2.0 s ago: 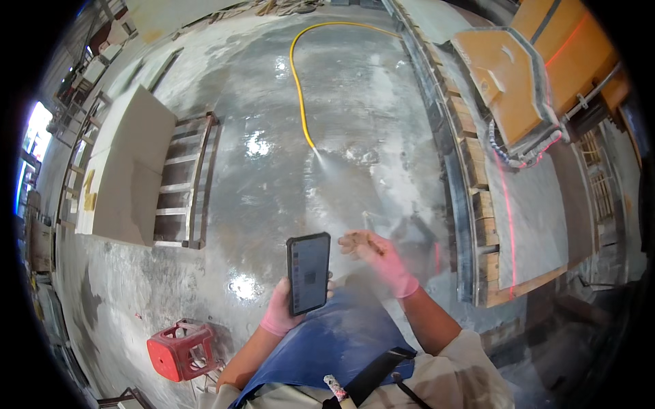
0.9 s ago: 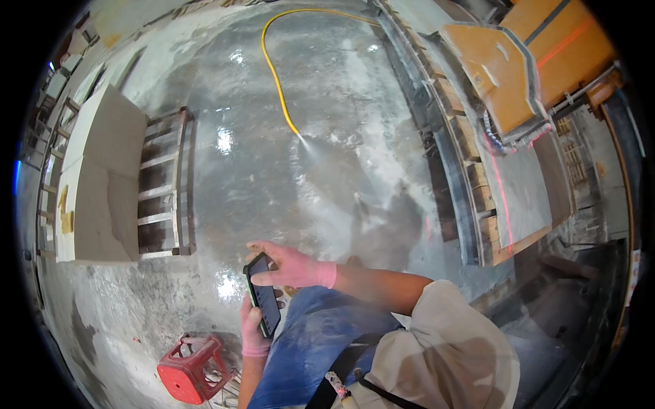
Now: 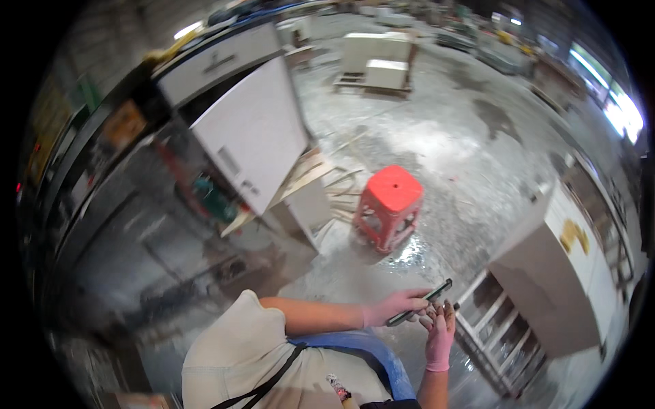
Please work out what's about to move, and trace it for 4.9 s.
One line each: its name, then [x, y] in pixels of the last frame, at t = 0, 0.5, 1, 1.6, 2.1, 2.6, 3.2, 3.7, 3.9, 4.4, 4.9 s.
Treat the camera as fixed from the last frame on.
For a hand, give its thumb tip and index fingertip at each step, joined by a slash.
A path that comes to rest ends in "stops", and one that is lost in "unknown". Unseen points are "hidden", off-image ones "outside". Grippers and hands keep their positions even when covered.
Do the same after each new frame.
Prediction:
black smartphone: [421, 302] [365, 238] [298, 221] [266, 238] [273, 181] [278, 164] [266, 155] [258, 150] [255, 148] hidden hidden
white cabinet door: [254, 138] [254, 138] [254, 138] [265, 143] [328, 118] [355, 122] [367, 127] [363, 131] [355, 133] [264, 140] [245, 133]
left hand: [425, 304]/[435, 296] [368, 240]/[375, 225] [298, 218]/[304, 206] [254, 247]/[260, 227] [262, 185]/[270, 174] [267, 164]/[277, 158] [267, 159]/[256, 156] [245, 165]/[245, 165] [276, 187]/[280, 190] [287, 255]/[290, 255] [258, 277]/[262, 275]
right hand: [440, 315]/[447, 299] [388, 244]/[380, 240] [258, 114]/[251, 91] [225, 125]/[217, 120] [333, 98]/[330, 94] [397, 90]/[400, 84] [426, 103]/[421, 101] [417, 114]/[413, 104] [373, 118]/[377, 103] [260, 137]/[249, 135] [232, 127]/[232, 123]

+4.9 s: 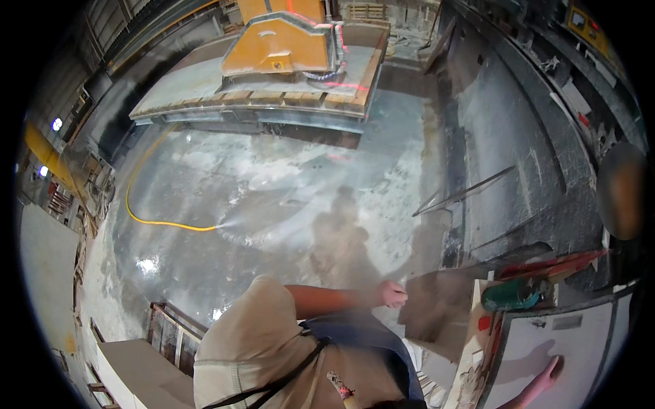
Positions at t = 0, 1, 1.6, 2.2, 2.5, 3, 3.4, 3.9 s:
left hand: [406, 298]/[405, 301] [435, 217]/[438, 219] [407, 173]/[412, 177] [361, 141]/[369, 144] [368, 123]/[375, 127] [386, 112]/[390, 116] [379, 92]/[386, 91] [365, 106]/[372, 108]
right hand: [557, 359]/[562, 356] [455, 269]/[423, 261] [396, 186]/[369, 175] [332, 124]/[317, 119] [344, 105]/[330, 102] [409, 66]/[393, 64] [368, 74]/[340, 63] [366, 63]/[340, 63]

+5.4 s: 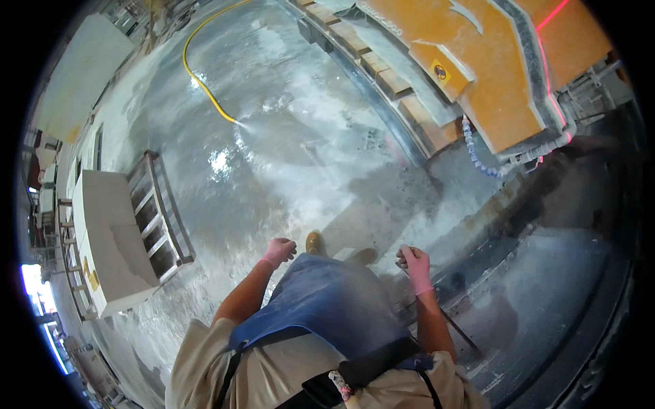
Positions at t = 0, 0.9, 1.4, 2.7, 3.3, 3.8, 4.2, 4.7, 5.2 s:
left hand: [294, 244]/[295, 248] [263, 233]/[262, 240] [283, 236]/[282, 246] [282, 230]/[284, 234] [284, 241]/[285, 247] [248, 265]/[257, 274] [226, 286]/[235, 292] [185, 281]/[194, 281] [197, 320]/[200, 317]
right hand: [404, 248]/[400, 252] [365, 257]/[363, 265] [381, 249]/[380, 256] [386, 246]/[386, 252] [380, 245]/[381, 251] [321, 222]/[326, 226] [251, 211]/[255, 212] [171, 225]/[173, 223] [130, 258]/[133, 257]

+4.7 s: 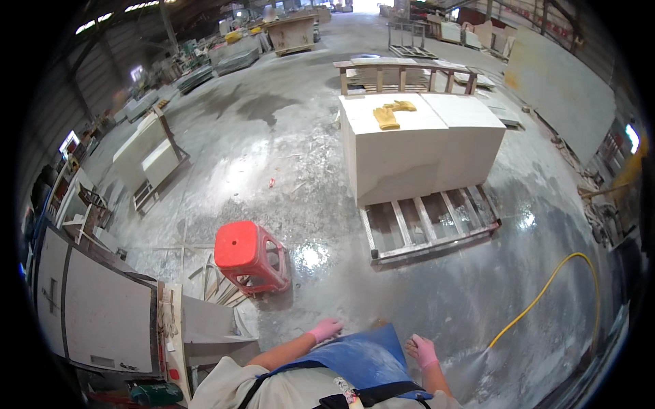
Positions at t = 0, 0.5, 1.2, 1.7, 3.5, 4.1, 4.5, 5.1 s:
yellow rubber glove: [401, 106] [401, 106] [401, 106] [401, 106] [377, 122] [368, 140] [367, 145] [384, 147]
left hand: [344, 325]/[340, 332] [294, 299]/[297, 304] [286, 215]/[286, 220] [287, 184]/[288, 188] [361, 103]/[362, 99] [361, 121]/[364, 120] [352, 126]/[356, 125] [364, 121]/[370, 125]
right hand: [414, 338]/[415, 343] [398, 232]/[398, 236] [419, 118]/[419, 123] [418, 108]/[425, 112] [368, 108]/[372, 109] [370, 122]/[370, 131] [365, 130]/[366, 138] [361, 126]/[364, 129]

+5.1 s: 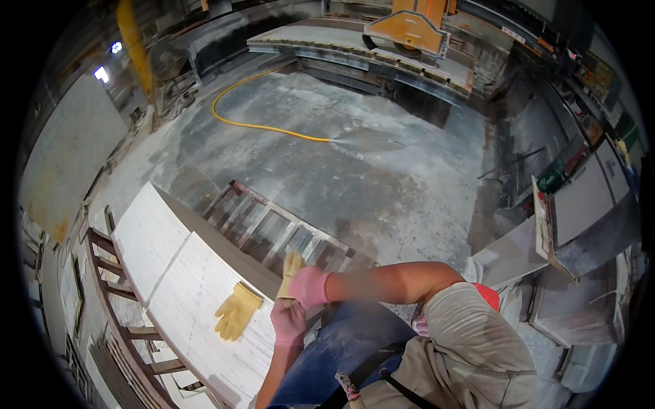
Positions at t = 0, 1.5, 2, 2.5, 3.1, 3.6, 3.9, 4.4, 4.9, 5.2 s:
yellow rubber glove: [291, 274] [290, 269] [270, 276] [259, 324] hidden hidden hidden hidden hidden hidden
yellow rubber glove: [237, 312] [237, 312] [237, 312] [237, 312] [239, 311] [252, 294] [312, 251] [395, 202] [425, 155] [419, 117]
left hand: [294, 301]/[295, 288] [284, 252]/[290, 239] [247, 254]/[251, 239] [220, 305]/[225, 291] [284, 358]/[287, 350] [291, 310]/[286, 309] [339, 265]/[330, 263] [416, 219]/[406, 222] [437, 186]/[431, 188] [438, 147]/[431, 151]
right hand: [306, 299]/[306, 294] [292, 314]/[300, 305] [288, 329]/[297, 321] [284, 345]/[290, 339] [251, 289]/[255, 285] [269, 287]/[263, 284] [324, 259]/[320, 254] [401, 231]/[394, 225] [411, 167]/[402, 157] [410, 123]/[402, 114]

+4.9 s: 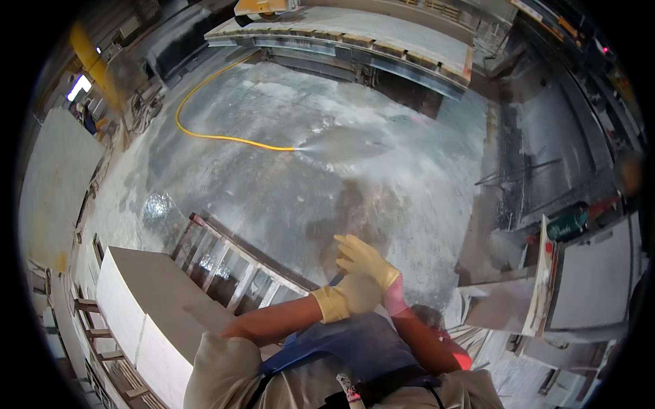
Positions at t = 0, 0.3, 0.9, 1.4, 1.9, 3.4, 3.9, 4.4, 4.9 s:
yellow rubber glove: [365, 261] [364, 192] [383, 113] [398, 85] hidden hidden hidden hidden hidden
long stone offcut strip: hidden hidden [432, 59] [432, 59] [432, 59] [409, 54] [378, 42] [344, 34] [336, 32]
left hand: [381, 300]/[375, 297] [393, 237]/[384, 238] [410, 145]/[403, 149] [423, 100]/[415, 102] [388, 85]/[386, 90] [417, 52]/[415, 59] [388, 34]/[390, 43] [341, 27]/[338, 38] [329, 29]/[326, 40]
right hand: [346, 270]/[334, 255] [354, 188]/[342, 173] [368, 117]/[360, 108] [387, 87]/[380, 79] [429, 81]/[439, 76] [450, 69]/[445, 64] [422, 50]/[416, 44] [370, 30]/[367, 30] [348, 43]/[346, 37]

